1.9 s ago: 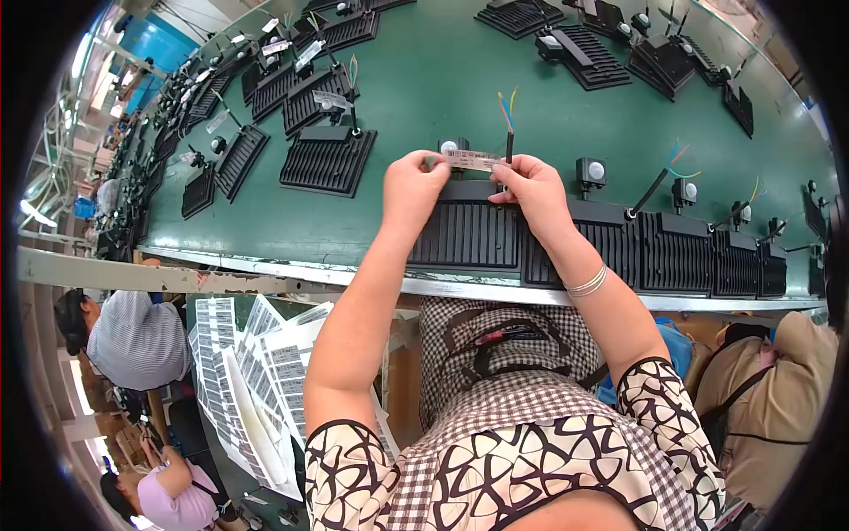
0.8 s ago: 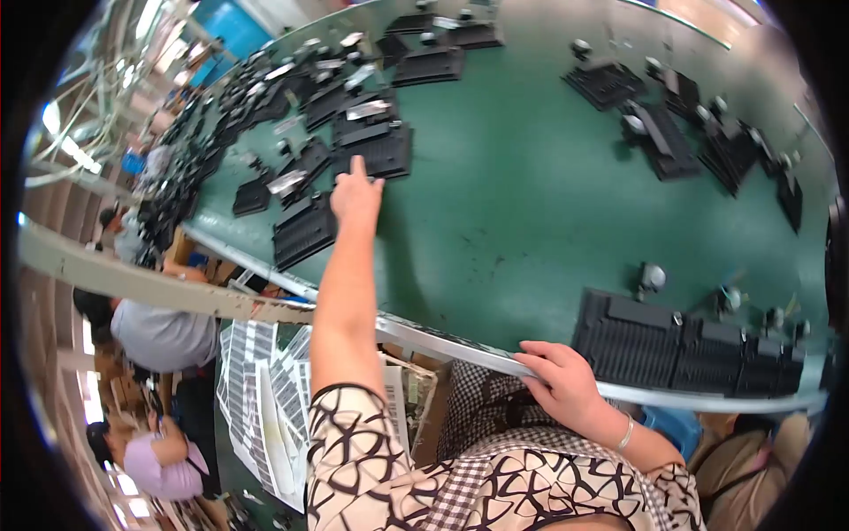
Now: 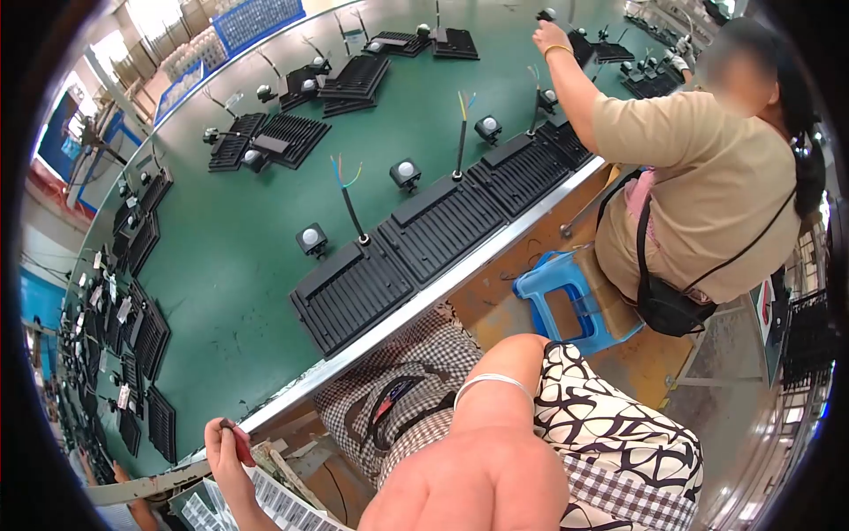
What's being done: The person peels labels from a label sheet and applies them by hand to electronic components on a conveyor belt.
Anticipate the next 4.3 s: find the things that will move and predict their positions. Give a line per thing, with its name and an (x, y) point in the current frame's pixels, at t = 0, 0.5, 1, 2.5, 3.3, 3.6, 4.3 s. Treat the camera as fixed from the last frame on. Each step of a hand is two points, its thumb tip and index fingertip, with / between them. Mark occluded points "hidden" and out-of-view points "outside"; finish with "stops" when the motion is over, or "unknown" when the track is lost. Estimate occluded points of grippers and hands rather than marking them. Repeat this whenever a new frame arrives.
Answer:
silver printed label: hidden hidden hidden (248, 506) outside (204, 518) (308, 470)
white sheet of labels: (289, 511) (293, 519) (298, 528) outside outside (292, 529) (292, 529)
small red-handled tool: (240, 445) (256, 470) hidden (237, 518) hidden hidden (278, 494)
left hand: (223, 426)/(229, 422) (241, 462)/(247, 454) outside (240, 516)/(237, 522) unknown

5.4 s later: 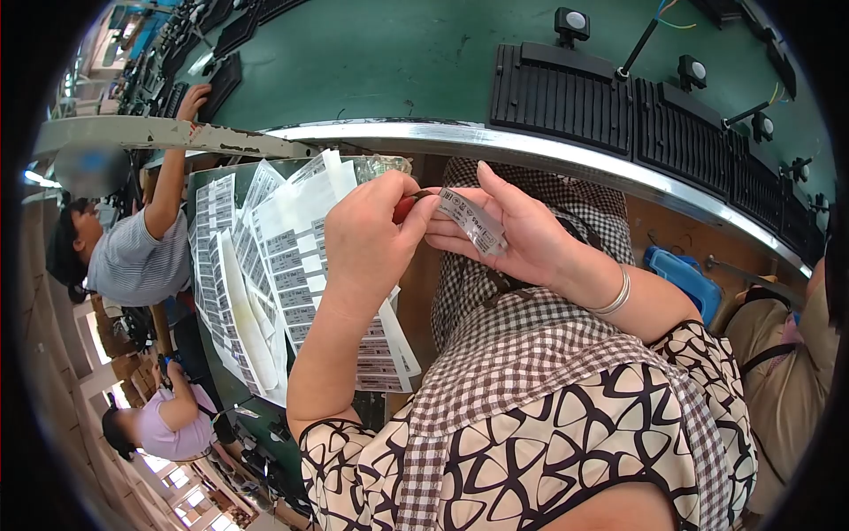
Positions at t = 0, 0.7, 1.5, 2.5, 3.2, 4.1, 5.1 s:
silver printed label: (471, 220) (473, 200) (422, 53) outside outside (479, 15) (492, 1)
left hand: (434, 199)/(411, 200) (427, 183)/(420, 181) (373, 67)/(376, 73) outside outside (440, 18)/(440, 24) outside/(426, 1)
right hand: (485, 164)/(425, 197) (498, 157)/(434, 189) outside outside outside (511, 8)/(505, 13) (522, 1)/(519, 8)

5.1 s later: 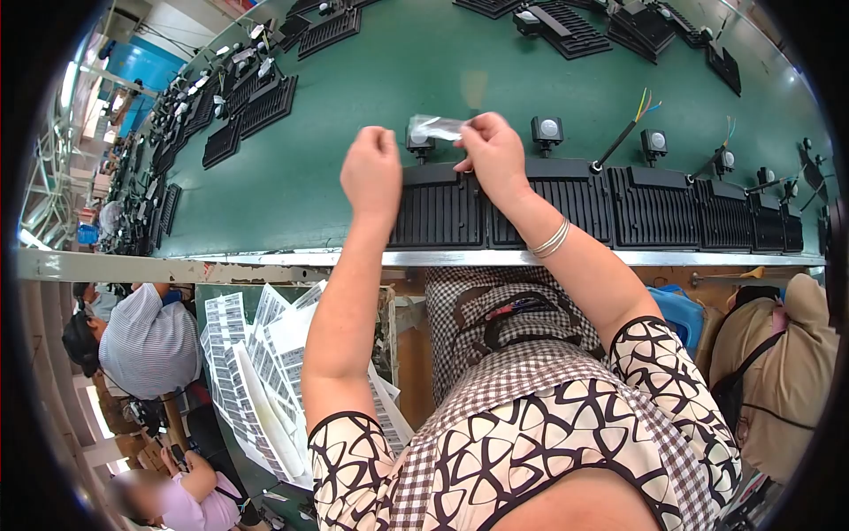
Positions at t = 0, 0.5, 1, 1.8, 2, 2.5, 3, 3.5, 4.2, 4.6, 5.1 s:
black floodlight with sensor: (435, 210) (435, 210) (435, 210) (435, 210) (435, 210) (425, 207) (276, 188) (271, 193) stops
silver printed label: (438, 129) (434, 140) (435, 136) (436, 142) (429, 141) (431, 130) (257, 145) hidden hidden hidden hidden
white sheet of labels: (329, 385) (329, 385) (329, 385) (329, 385) (329, 385) (329, 385) (329, 385) (330, 404) (335, 393) (332, 394) (327, 397)
small red-handled tool: hidden (388, 191) hidden hidden hidden hidden hidden (277, 360) stops
left hand: (387, 133)/(382, 138) (415, 134)/(415, 137) (414, 132)/(407, 139) (423, 140)/(419, 140) (410, 136)/(402, 135) (461, 236)/(439, 199) (294, 184)/(286, 181) (278, 364)/(277, 358) (271, 360)/(270, 363) (270, 361)/(267, 363) (276, 358)/(271, 363)
right hand: (462, 124)/(461, 129) (453, 131)/(454, 135) (459, 129)/(460, 136) (452, 132)/(452, 137) (447, 135)/(449, 139) (453, 130)/(454, 130) (499, 216)/(490, 209) (353, 371)/(341, 360) (321, 389)/(293, 360) (321, 388)/(294, 361) (308, 379)/(288, 356)

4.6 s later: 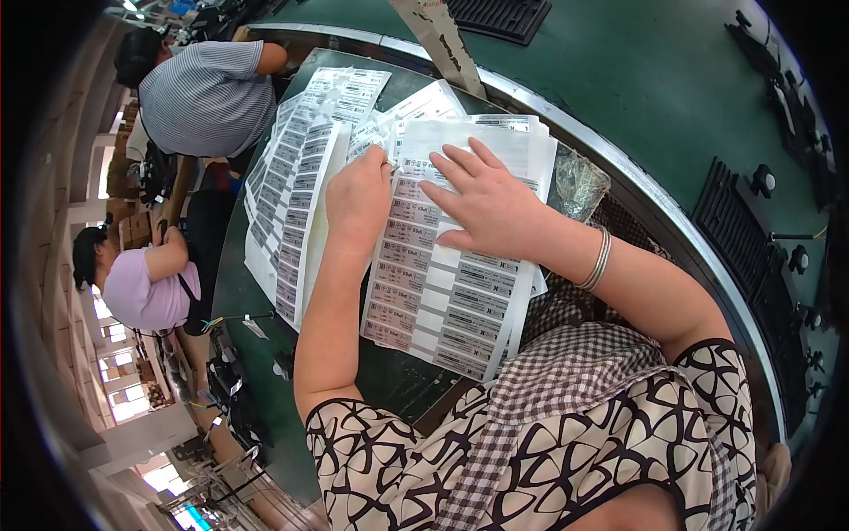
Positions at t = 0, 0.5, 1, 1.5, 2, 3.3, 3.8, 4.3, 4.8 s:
silver printed label: (417, 167) (417, 168) (528, 339) (581, 305) (621, 276) (622, 266) (621, 267) (620, 269) (634, 188)
white sheet of labels: (447, 250) (445, 250) (463, 261) (487, 238) stops
small red-handled tool: (390, 164) (389, 165) (466, 188) (626, 257) (671, 298) (636, 240) (634, 239) (635, 243) hidden
left hand: (387, 164)/(379, 165) (398, 166)/(384, 168) (512, 347)/(491, 339) (630, 265)/(623, 261) (672, 305)/(676, 297) (648, 250)/(636, 240) (646, 248)/(636, 239) (645, 251)/(637, 244) (654, 188)/(650, 192)
right hand: (442, 234)/(428, 181) (439, 213)/(428, 171) (436, 138)/(443, 140) (690, 214)/(623, 212) (710, 220)/(646, 205) (694, 230)/(644, 217) (693, 231)/(644, 221) (696, 236)/(645, 223) (762, 267)/(759, 244)

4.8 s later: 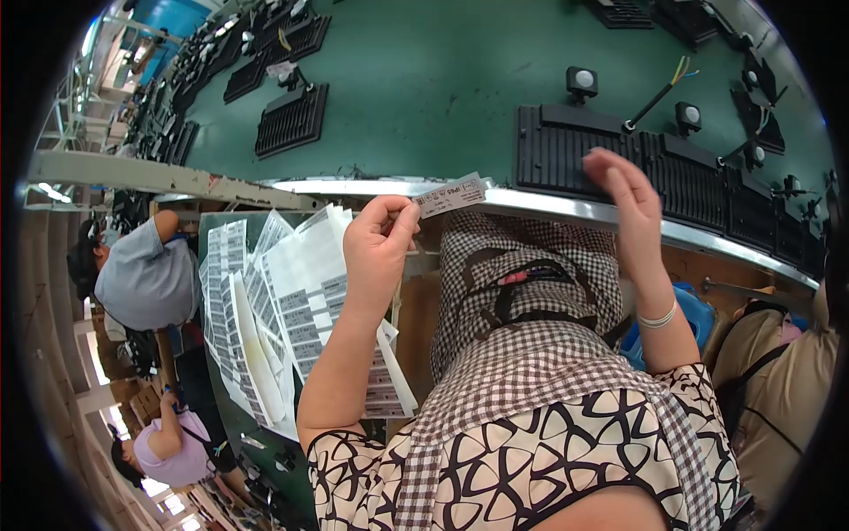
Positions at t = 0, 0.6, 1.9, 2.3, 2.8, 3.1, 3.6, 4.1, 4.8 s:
black floodlight with sensor: (570, 153) (545, 137) (568, 123) (568, 123) (568, 123) (568, 123) (568, 123) (568, 123) (542, 123)
silver printed label: (450, 196) (456, 109) (555, 22) (566, 45) (558, 61) (550, 60) (548, 57) (557, 49) (545, 37)
left hand: (412, 206)/(415, 210) (415, 121)/(417, 123) (524, 23)/(522, 30) (538, 43)/(535, 51) (526, 58)/(519, 61) (521, 56)/(516, 60) (520, 52)/(512, 58) (471, 34)/(467, 41) (537, 170)/(533, 123)
right hand: (611, 171)/(594, 152) (581, 38)/(573, 42) (583, 29)/(572, 38) (584, 57)/(573, 45) (583, 65)/(574, 55) (575, 63)/(568, 63) (577, 58)/(571, 57) (582, 58)/(578, 61) (566, 58)/(566, 58)

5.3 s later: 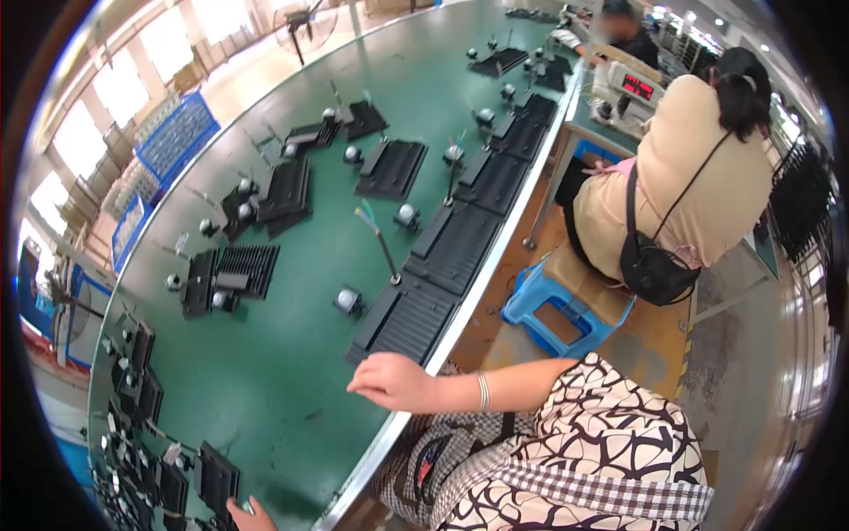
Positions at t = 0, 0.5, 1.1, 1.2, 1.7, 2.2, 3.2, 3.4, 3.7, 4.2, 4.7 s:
silver printed label: hidden hidden outside outside outside outside outside (394, 500) stops
small red-handled tool: hidden hidden outside outside outside outside outside outside outside outside (362, 530)

